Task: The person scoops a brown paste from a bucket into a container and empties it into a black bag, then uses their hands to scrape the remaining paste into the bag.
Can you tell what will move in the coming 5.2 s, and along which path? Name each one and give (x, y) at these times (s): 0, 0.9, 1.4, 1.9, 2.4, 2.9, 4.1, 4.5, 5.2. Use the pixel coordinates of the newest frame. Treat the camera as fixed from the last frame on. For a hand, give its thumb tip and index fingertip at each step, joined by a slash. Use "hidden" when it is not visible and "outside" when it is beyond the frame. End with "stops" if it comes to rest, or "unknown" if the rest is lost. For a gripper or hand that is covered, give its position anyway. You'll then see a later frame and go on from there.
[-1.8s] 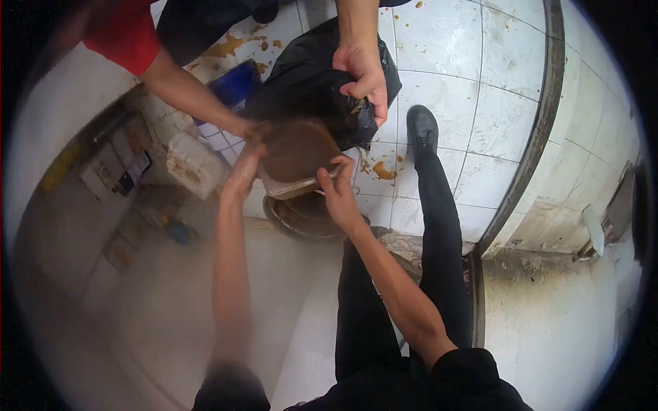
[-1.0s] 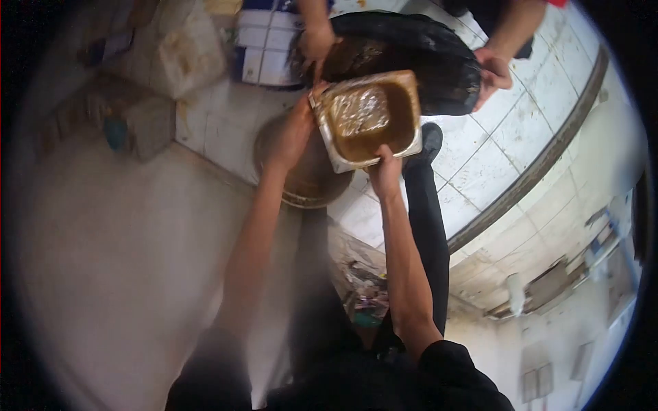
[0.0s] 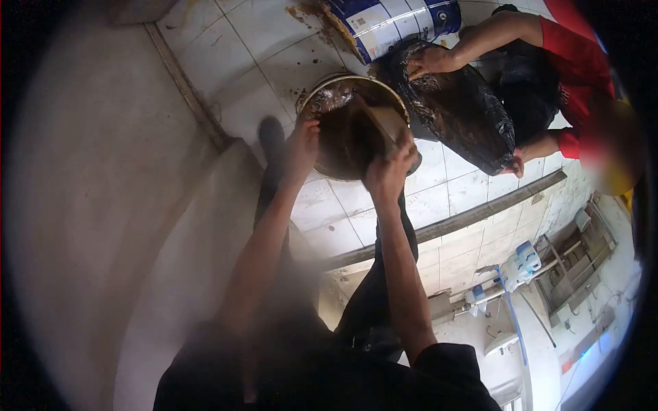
square steel food pan: (378, 134) (339, 108) (338, 110) (335, 114) (338, 121) (340, 127) (459, 137) (455, 129) (446, 116)
left hand: (314, 133)/(318, 126) (305, 118)/(289, 105) (304, 119)/(288, 107) (304, 119)/(286, 108) (309, 121)/(288, 109) (290, 126)/(281, 111) (459, 134)/(447, 113) (464, 92)/(441, 87) (456, 81)/(424, 82)
right hand: (378, 155)/(407, 132) (336, 99)/(358, 85) (327, 108)/(343, 89) (326, 114)/(335, 96) (329, 114)/(332, 93) (352, 120)/(346, 108) (464, 154)/(455, 140) (485, 142)/(455, 133) (484, 134)/(457, 142)

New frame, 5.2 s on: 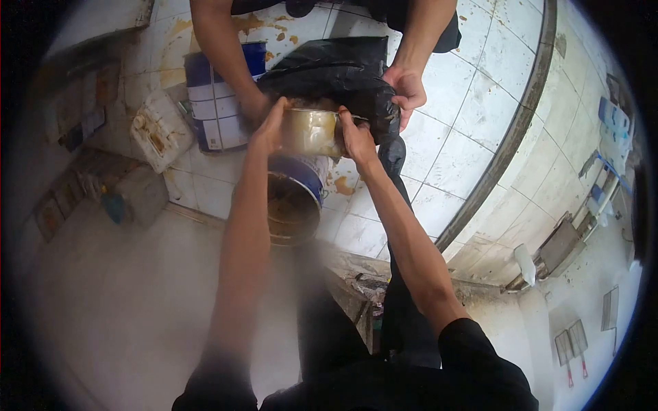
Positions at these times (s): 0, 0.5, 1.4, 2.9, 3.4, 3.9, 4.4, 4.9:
square steel food pan: (313, 130) (297, 127) (294, 137) (298, 135) (295, 132) (296, 136) (294, 161) (274, 225)
left hand: (283, 98)/(285, 117) (279, 80)/(264, 100) (298, 82)/(275, 89) (292, 98)/(272, 101) (287, 90)/(262, 94) (263, 126)/(258, 123) (248, 168)/(250, 152) (247, 237)/(247, 233)
right hand: (343, 107)/(357, 128) (337, 118)/(313, 129) (337, 139)/(305, 137) (332, 148)/(310, 140) (328, 145)/(304, 144) (318, 154)/(312, 145) (317, 181)/(313, 177) (288, 230)/(281, 212)

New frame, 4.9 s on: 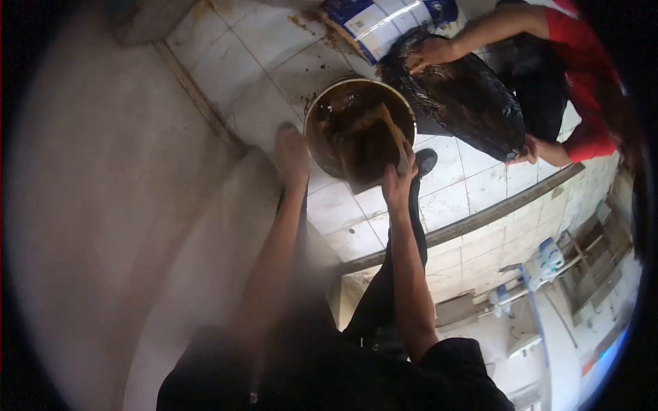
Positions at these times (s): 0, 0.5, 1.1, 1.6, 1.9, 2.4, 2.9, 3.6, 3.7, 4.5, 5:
square steel food pan: (372, 147) (365, 126) (354, 112) (348, 112) (348, 108) (339, 112) (345, 120) (354, 135) (358, 136) (451, 141) (449, 129)
left hand: (303, 133)/(298, 129) (312, 132)/(308, 115) (309, 131)/(307, 118) (307, 129)/(308, 115) (307, 132)/(308, 120) (310, 127)/(310, 118) (310, 140)/(305, 116) (302, 129)/(301, 119) (289, 136)/(288, 124) (426, 156)/(415, 132) (475, 81)/(458, 78)
right hand: (390, 163)/(399, 143) (374, 112)/(393, 123) (357, 103)/(382, 105) (336, 112)/(355, 109) (348, 121)/(352, 110) (342, 122)/(338, 104) (348, 118)/(332, 107) (355, 123)/(336, 111) (363, 125)/(348, 109) (464, 155)/(458, 148) (461, 124)/(449, 119)

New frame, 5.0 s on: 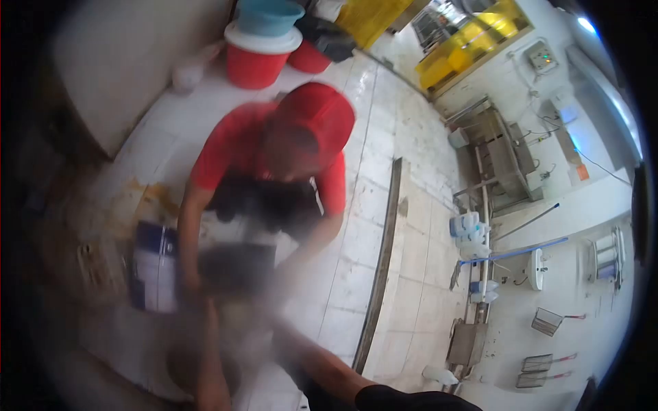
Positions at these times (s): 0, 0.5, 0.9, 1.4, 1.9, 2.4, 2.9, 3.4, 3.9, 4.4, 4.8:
square steel food pan: (242, 321) (236, 306) (229, 307) (219, 300) (222, 300) (225, 302) (221, 304) (226, 303) (225, 303) (225, 302) (231, 306)
left hand: (214, 284)/(215, 285) (213, 272)/(211, 273) (212, 279)/(208, 291) (209, 267)/(202, 274) (228, 268)/(213, 272) (230, 271)/(215, 276) (227, 270)/(209, 276) (230, 271)/(213, 275) (240, 277)/(215, 274) (229, 275)/(216, 277) (226, 288)/(211, 285)
right hand: (248, 307)/(245, 307) (246, 307)/(249, 294) (251, 295)/(246, 307) (246, 295)/(232, 308) (244, 303)/(228, 314) (250, 304)/(233, 318) (249, 307)/(231, 321) (251, 306)/(233, 318) (240, 316)/(235, 317) (251, 306)/(234, 315) (251, 311)/(239, 312)

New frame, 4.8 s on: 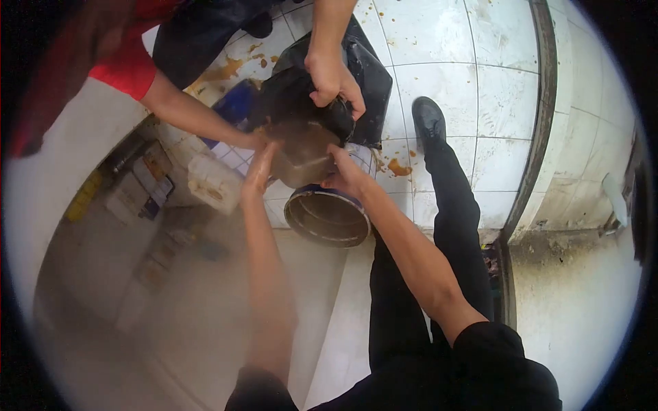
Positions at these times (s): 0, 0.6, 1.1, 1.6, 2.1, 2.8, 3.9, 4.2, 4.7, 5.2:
square steel food pan: (301, 152) (317, 159) (342, 220) (317, 205) (334, 171) (332, 166) (344, 166) (336, 180) (328, 202) (331, 229)
left hand: (276, 141)/(272, 139) (239, 197)/(257, 173) (322, 239)/(331, 227) (326, 250)/(329, 241) (332, 237)/(325, 243) (329, 246)/(326, 242) (329, 241)/(330, 236) (334, 239)/(331, 235) (325, 255)/(328, 245) (320, 265)/(325, 250)
right hand: (328, 145)/(316, 153) (339, 167)/(336, 165) (354, 231)/(352, 222) (324, 203)/(302, 202) (345, 173)/(336, 184) (345, 166)/(325, 172) (349, 176)/(331, 157) (335, 184)/(335, 172) (337, 205)/(336, 203) (352, 230)/(349, 228)

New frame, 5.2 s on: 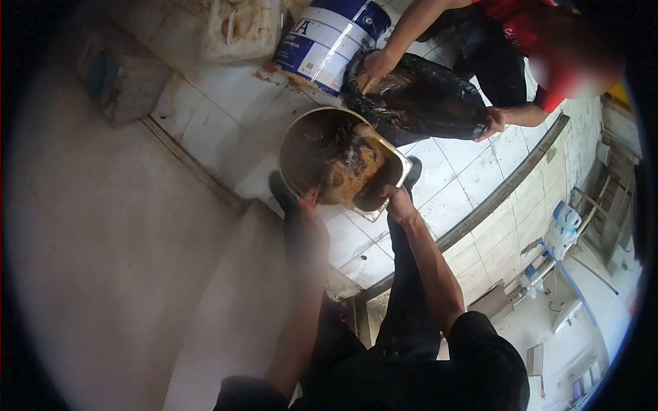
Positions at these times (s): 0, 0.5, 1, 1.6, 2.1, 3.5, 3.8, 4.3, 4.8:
square steel food pan: (368, 173) (428, 128) (422, 116) (414, 104) (427, 100) (439, 108) (447, 105) (438, 103) (429, 98)
left hand: (303, 198)/(314, 187) (423, 120)/(410, 108) (397, 82)/(396, 86) (404, 66)/(376, 78) (435, 67)/(395, 70) (459, 76)/(422, 69) (467, 73)/(425, 59) (460, 75)/(421, 58) (453, 65)/(410, 53)
right hand: (383, 189)/(381, 185) (440, 141)/(425, 138) (461, 110)/(439, 122) (462, 110)/(434, 123) (466, 113)/(432, 122) (466, 125)/(429, 122) (472, 122)/(441, 116) (461, 121)/(431, 114) (460, 118)/(417, 120)

